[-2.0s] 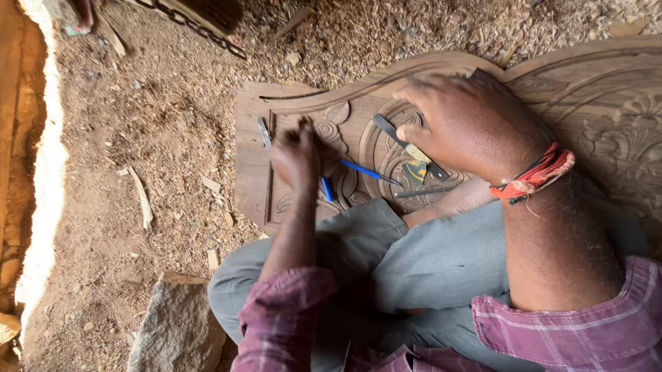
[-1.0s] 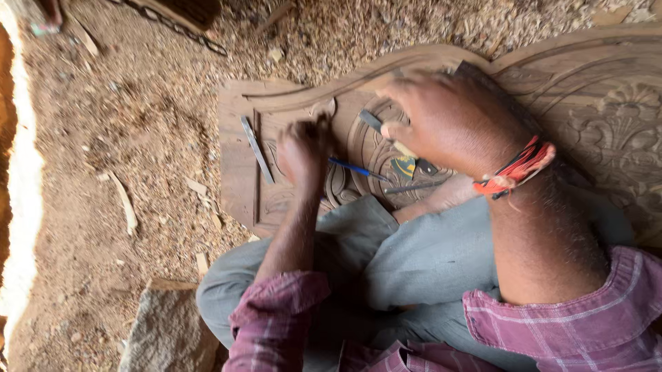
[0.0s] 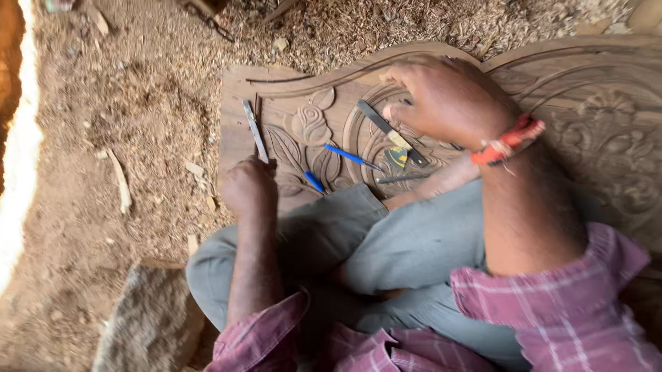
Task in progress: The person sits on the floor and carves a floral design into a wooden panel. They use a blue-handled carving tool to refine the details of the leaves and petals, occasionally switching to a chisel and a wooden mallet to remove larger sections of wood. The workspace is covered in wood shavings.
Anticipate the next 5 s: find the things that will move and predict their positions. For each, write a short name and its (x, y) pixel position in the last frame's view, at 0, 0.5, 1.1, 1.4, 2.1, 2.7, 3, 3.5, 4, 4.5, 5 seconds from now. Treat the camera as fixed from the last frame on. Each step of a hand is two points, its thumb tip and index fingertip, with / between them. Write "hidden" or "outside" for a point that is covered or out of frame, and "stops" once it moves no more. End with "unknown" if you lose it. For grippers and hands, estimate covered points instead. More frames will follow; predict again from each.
dark wooden mallet: (478, 90) (478, 90) (478, 90) (478, 90) (478, 90) (478, 90) (478, 90) (503, 55) outside (346, 23) (317, 42)
blue pen-like tool: (350, 156) (347, 162) (397, 95) (388, 93) (390, 63) stops
thin metal chisel with collar: hidden (413, 119) hidden hidden (398, 69) (212, 79) (156, 49) (201, 38) (242, 58) (269, 49) (280, 51)
left hand: (274, 159)/(263, 169) (282, 175)/(272, 184) (252, 164)/(253, 165) (281, 168)/(282, 163) (281, 145)/(277, 145) (226, 81)/(247, 81) (177, 55)/(176, 40) (220, 46)/(221, 30) (254, 64)/(253, 55) (277, 68)/(278, 55) (288, 67)/(289, 55)
right hand: (390, 111)/(392, 75) (368, 166)/(370, 156) (408, 118)/(417, 113) (404, 107)/(417, 100) (414, 98)/(432, 78) (324, 93)/(325, 64) (460, 59)/(474, 29) (492, 71)/(530, 55) outside (350, 29)/(348, 3) (316, 67)/outside

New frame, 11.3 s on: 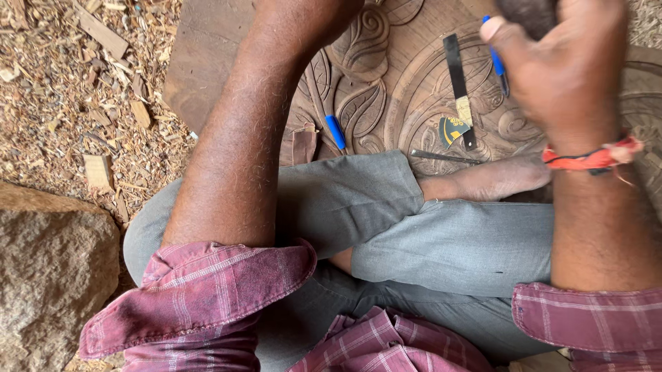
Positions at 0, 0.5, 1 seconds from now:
dark wooden mallet: (530, 16) (571, 5) (548, 62)
right hand: (511, 37)/(523, 31) (542, 17)/(572, 15) (544, 13)/(571, 43)

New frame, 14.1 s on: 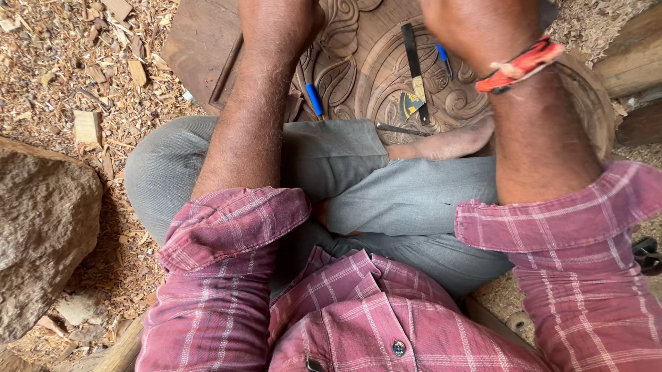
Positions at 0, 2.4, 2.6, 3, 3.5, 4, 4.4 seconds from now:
dark wooden mallet: hidden hidden hidden hidden outside (553, 44) (518, 52)
thin metal chisel with collar: hidden hidden hidden hidden outside (250, 40) (284, 79)

